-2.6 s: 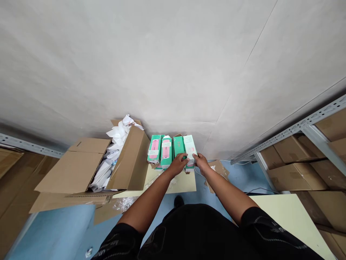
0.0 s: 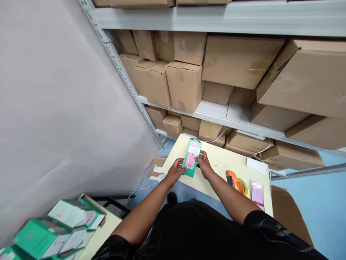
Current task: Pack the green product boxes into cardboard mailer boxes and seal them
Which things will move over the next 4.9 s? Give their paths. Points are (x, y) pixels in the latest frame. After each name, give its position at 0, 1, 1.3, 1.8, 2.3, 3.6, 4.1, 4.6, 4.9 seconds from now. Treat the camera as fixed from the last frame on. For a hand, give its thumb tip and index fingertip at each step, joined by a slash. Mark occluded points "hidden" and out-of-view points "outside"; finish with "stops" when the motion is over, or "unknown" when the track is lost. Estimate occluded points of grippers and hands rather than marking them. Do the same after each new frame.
green product box: (192, 158) (188, 147) (192, 144) (199, 158) (200, 158) (202, 155) (204, 154) (207, 154) (205, 151)
left hand: (188, 168)/(185, 161) (186, 152)/(187, 147) (188, 143)/(188, 144) (197, 153)/(196, 153) (198, 156)/(198, 154) (197, 155)/(201, 150) (199, 157)/(203, 152) (205, 157)/(206, 151) (206, 141)/(205, 142)
right hand: (195, 158)/(197, 152) (199, 153)/(199, 152) (205, 152)/(203, 153) (204, 156)/(203, 155) (204, 160)/(204, 158) (201, 162)/(208, 150) (203, 160)/(208, 150) stops

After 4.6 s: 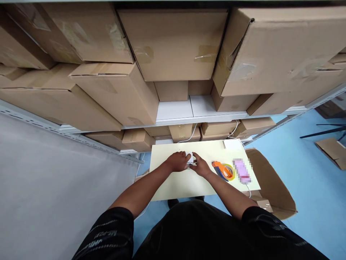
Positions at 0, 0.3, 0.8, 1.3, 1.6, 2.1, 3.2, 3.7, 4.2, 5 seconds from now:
left hand: (190, 166)/(189, 158) (184, 149)/(184, 149) (186, 159)/(185, 155) (189, 163)/(184, 152) (183, 164)/(184, 156) (184, 169)/(187, 164) (182, 169)/(187, 163) (176, 165)/(181, 172) (184, 165)/(179, 157) (187, 172)/(183, 158)
right hand: (189, 167)/(191, 153) (190, 168)/(191, 154) (187, 167)/(189, 156) (188, 167)/(189, 157) (191, 169)/(192, 154) (190, 169)/(191, 155) (190, 166)/(191, 152) (192, 162)/(194, 153) (194, 168)/(194, 165) (189, 170)/(192, 163)

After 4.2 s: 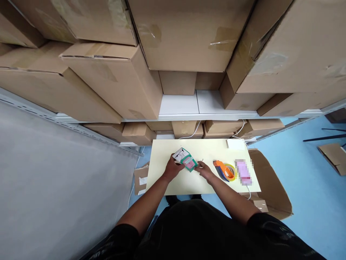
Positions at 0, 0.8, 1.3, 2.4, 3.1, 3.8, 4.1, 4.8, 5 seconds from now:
green product box: (185, 160) (188, 165) (187, 165) (186, 166) (183, 168) (185, 169) (184, 169) (186, 179) (186, 179)
white bottle: hidden hidden hidden (186, 165) (186, 166) (190, 160) (193, 153) (183, 154) (182, 157)
left hand: (185, 163)/(180, 154) (187, 170)/(184, 156) (178, 167)/(181, 163) (186, 173)/(184, 156) (187, 178)/(184, 157) (187, 175)/(182, 155) (187, 172)/(181, 153) (183, 160)/(181, 150) (185, 160)/(180, 151)
right hand: (195, 166)/(195, 163) (190, 169)/(193, 162) (196, 169)/(193, 165) (190, 167)/(189, 162) (182, 169)/(187, 163) (191, 160)/(196, 152) (196, 143)/(200, 139) (189, 154)/(186, 151) (189, 156)/(188, 152)

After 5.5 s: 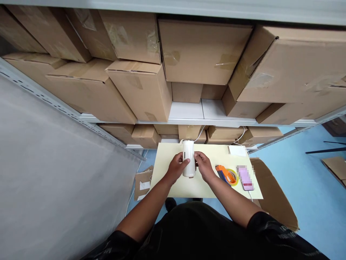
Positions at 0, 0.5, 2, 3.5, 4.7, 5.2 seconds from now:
white bottle: (189, 158) (187, 159) (189, 157) (198, 151) (195, 164) (193, 168)
left hand: (189, 159)/(186, 154) (188, 158)/(185, 156) (187, 156)/(187, 152) (187, 159)/(188, 152) (185, 171)/(186, 158) (185, 171)/(186, 159)
right hand: (195, 154)/(193, 155) (194, 155)/(192, 157) (195, 154)/(193, 154) (196, 153)/(199, 146) (195, 170)/(196, 157) (193, 175)/(192, 164)

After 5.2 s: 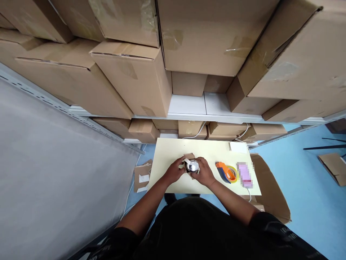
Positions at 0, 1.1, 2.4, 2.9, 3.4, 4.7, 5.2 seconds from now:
green product box: (189, 167) (191, 164) (190, 164) (191, 162) (191, 164) (191, 165) (169, 148)
left hand: (184, 169)/(186, 156) (187, 167)/(188, 158) (187, 171)/(189, 166) (187, 168)/(188, 164) (187, 164)/(188, 163) (185, 178)/(184, 165) (169, 158)/(167, 150)
right hand: (193, 173)/(192, 161) (194, 171)/(193, 161) (193, 173)/(194, 161) (196, 167)/(194, 163) (195, 166)/(195, 157) (195, 168)/(192, 164) (175, 153)/(174, 150)

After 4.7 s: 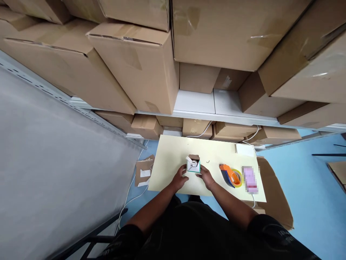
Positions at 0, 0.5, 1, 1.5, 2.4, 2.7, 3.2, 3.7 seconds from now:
green product box: (194, 165) (172, 146) (172, 141) stops
left hand: (187, 178)/(187, 165) (172, 157)/(170, 148) (167, 153)/(165, 146) (161, 178)/(161, 175) (172, 211)/(169, 208) (169, 237)/(166, 232) outside outside
right hand: (198, 169)/(195, 165) (178, 152)/(177, 148) (179, 147)/(179, 145) (195, 167)/(193, 166) (185, 174)/(184, 174) (177, 190)/(178, 190) (166, 225)/(168, 225) outside

